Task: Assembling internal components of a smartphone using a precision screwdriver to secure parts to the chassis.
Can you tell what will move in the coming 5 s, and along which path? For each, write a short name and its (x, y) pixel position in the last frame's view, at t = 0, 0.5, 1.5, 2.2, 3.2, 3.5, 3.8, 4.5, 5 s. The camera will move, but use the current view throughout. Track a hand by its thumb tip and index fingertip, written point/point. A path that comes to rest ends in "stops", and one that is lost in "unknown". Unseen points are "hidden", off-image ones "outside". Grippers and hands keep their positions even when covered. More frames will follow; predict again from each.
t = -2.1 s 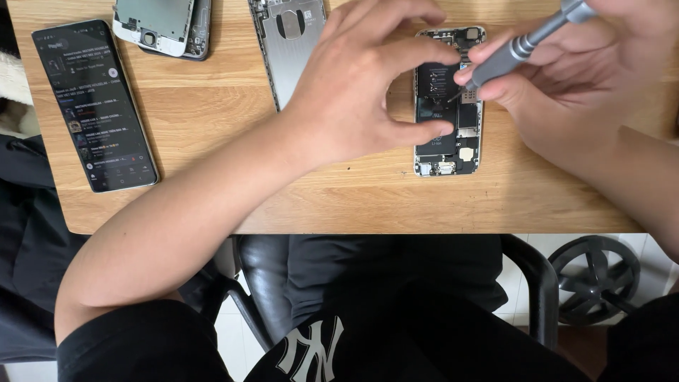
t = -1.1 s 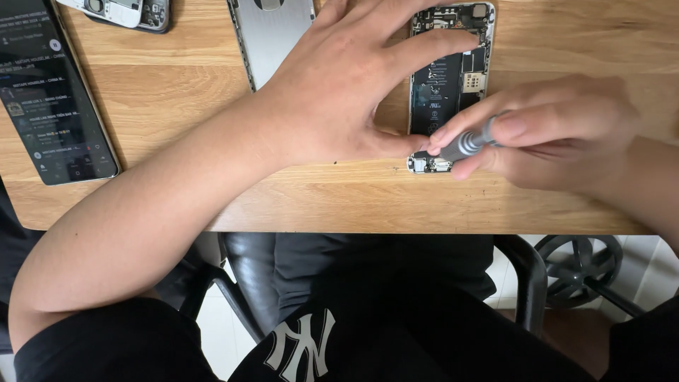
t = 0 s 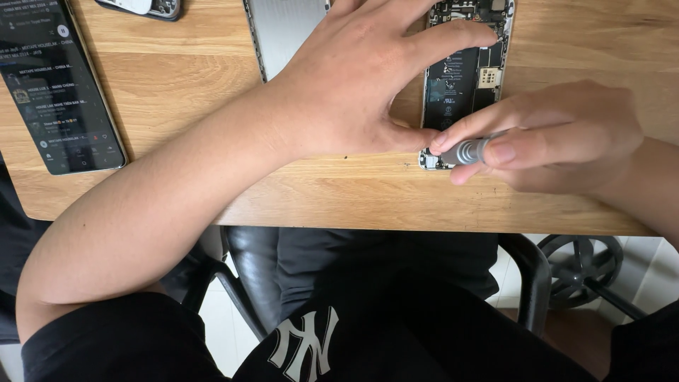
gray precision screwdriver: (468, 152) (476, 165) (484, 172) (516, 26) (550, 28) (556, 40) (561, 40) (535, 31) (589, 42)
left hand: (443, 152)/(486, 41) (444, 149)/(488, 42) (436, 152)/(487, 38) (442, 148)/(484, 6) (459, 128)/(488, 32) (468, 91)/(470, 85) (470, 88)/(474, 82) (460, 53)/(468, 55) (479, 112)/(478, 95)
right hand: (495, 161)/(445, 149) (505, 185)/(482, 149) (513, 187)/(474, 160) (468, 62)/(521, 8) (481, 53)/(528, 40) outside/(505, 65) outside/(516, 83) (494, 73)/outside (525, 71)/outside

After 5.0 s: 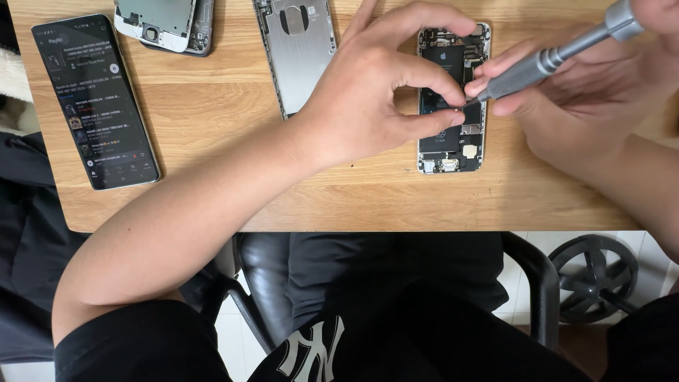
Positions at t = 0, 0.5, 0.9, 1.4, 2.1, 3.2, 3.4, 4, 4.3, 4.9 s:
gray precision screwdriver: (546, 60) (550, 55) (542, 63) (536, 65) (531, 77) (470, 162) (469, 169) (473, 168) (472, 169) (466, 177)
left hand: (463, 121)/(460, 107) (463, 110)/(458, 109) (460, 110)/(454, 110) (459, 112)/(456, 111) (442, 147)/(457, 70) (427, 156)/(453, 73) (428, 157)/(454, 73) (425, 158)/(456, 69) (425, 157)/(456, 69) (425, 161)/(459, 62)
right hand: (500, 86)/(568, 27) (501, 89)/(630, 2) (491, 87)/(543, 47) (495, 89)/(595, 4) (487, 93)/(507, 111) (496, 170)/(456, 161) (502, 176)/(453, 159) (500, 185)/(523, 155) (504, 190)/(514, 160) (467, 199)/(458, 185)

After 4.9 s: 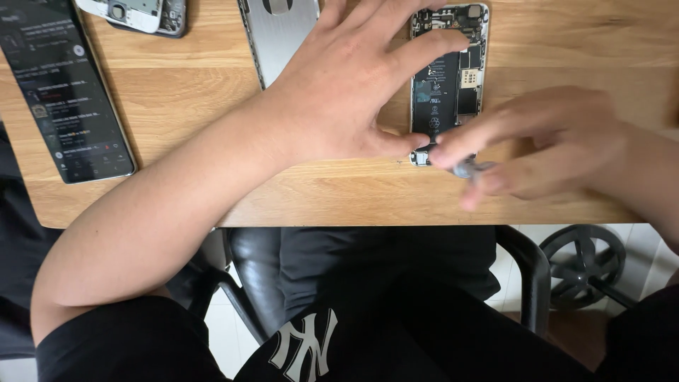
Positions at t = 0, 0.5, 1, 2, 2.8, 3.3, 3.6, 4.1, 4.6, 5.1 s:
gray precision screwdriver: (465, 169) (487, 24) (472, 32) (524, 29) (518, 36) (515, 40) (515, 42) (506, 86) (481, 147) (484, 164)
left hand: (421, 151)/(460, 44) (425, 147)/(446, 20) (427, 147)/(442, 7) (450, 108)/(452, 88) (450, 102)/(453, 93) (451, 101)/(454, 93) (451, 101)/(455, 95) (433, 155)/(471, 39) (426, 152)/(464, 44) (426, 155)/(463, 46)
right hand: (465, 192)/(456, 177) (448, 58)/(460, 49) (442, 63)/outside (476, 71)/outside (466, 77)/outside (461, 81)/outside (464, 81)/outside (543, 96)/(514, 82) (481, 156)/(497, 146) (508, 181)/(483, 147)

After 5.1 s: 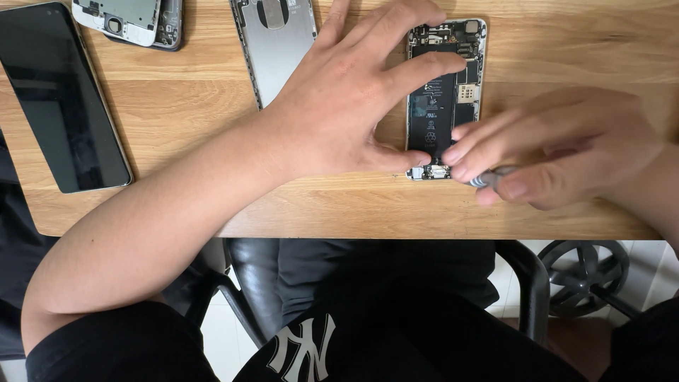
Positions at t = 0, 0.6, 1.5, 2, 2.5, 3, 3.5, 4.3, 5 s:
gray precision screwdriver: (481, 180) (491, 184) (492, 130) (494, 63) (520, 66) (507, 78) (514, 76) (523, 73) (522, 69)
left hand: (422, 168)/(460, 61) (422, 165)/(458, 62) (435, 90)/(437, 57) (391, 63)/(419, 54) (446, 123)/(440, 109) (447, 119)/(442, 115) (451, 124)/(448, 113) (453, 118)/(444, 114) (453, 118)/(443, 113)
right hand: (505, 199)/(479, 164) (513, 196)/(474, 176) (496, 146)/(480, 156) (465, 95)/(543, 24) (582, 26)/(490, 76) (521, 98)/(492, 108) (500, 114)/(525, 73) (479, 101)/(599, 33) (470, 102)/(606, 23)

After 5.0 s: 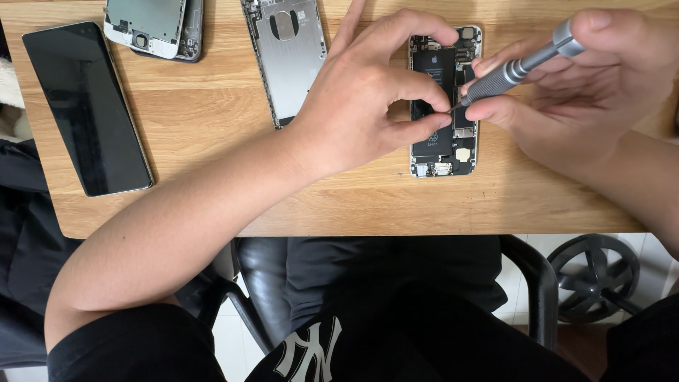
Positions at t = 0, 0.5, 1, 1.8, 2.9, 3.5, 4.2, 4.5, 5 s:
gray precision screwdriver: (513, 71) (508, 75) (513, 82) (488, 135) (499, 151) (509, 158) (496, 50) (493, 29) (493, 31)
left hand: (452, 118)/(442, 113) (451, 121)/(442, 115) (442, 142)/(453, 79) (427, 132)/(451, 135) (412, 107)/(432, 103) (397, 95)/(430, 91) (391, 77)/(420, 65) (393, 73)/(422, 64) (410, 84)/(427, 70)
right hand: (468, 104)/(585, 27) (470, 106)/(575, 35) (476, 119)/(575, 43) (519, 129)/(469, 134) (522, 163)/(474, 147) (535, 171)/(480, 159) (463, 89)/(462, 80) (456, 57)/(464, 59) (455, 55)/(459, 59)

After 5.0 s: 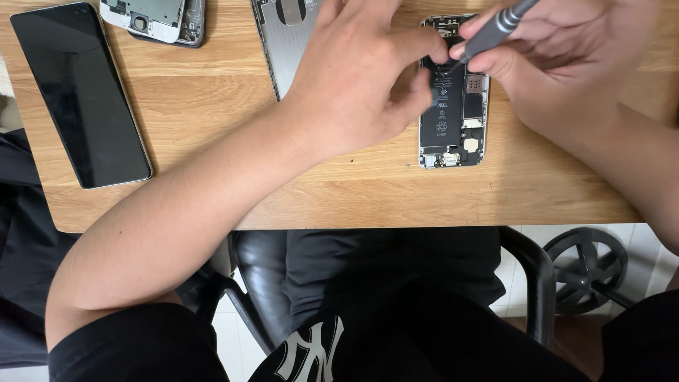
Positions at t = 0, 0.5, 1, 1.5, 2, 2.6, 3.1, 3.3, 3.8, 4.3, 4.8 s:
gray precision screwdriver: (506, 20) (520, 30) (520, 35) (518, 38) (519, 54) (496, 113) (498, 125) (502, 129) (504, 128) (484, 120) (499, 39)
left hand: (422, 73)/(440, 59) (447, 91)/(448, 78) (449, 86)/(453, 82) (453, 90)/(456, 86) (445, 119)/(458, 50) (434, 130)/(458, 66) (434, 132)/(456, 68) (433, 132)/(457, 70) (434, 128)/(453, 71) (434, 131)/(460, 57) (432, 130)/(456, 51)
right hand: (467, 45)/(471, 49) (474, 56)/(524, 4) (478, 58)/outside (481, 57)/outside (541, 38)/(503, 52) (528, 108)/(479, 113) (520, 150)/(520, 111) (540, 133)/(560, 123) (539, 136)/(509, 118) (498, 132)/(503, 112) (466, 68)/outside

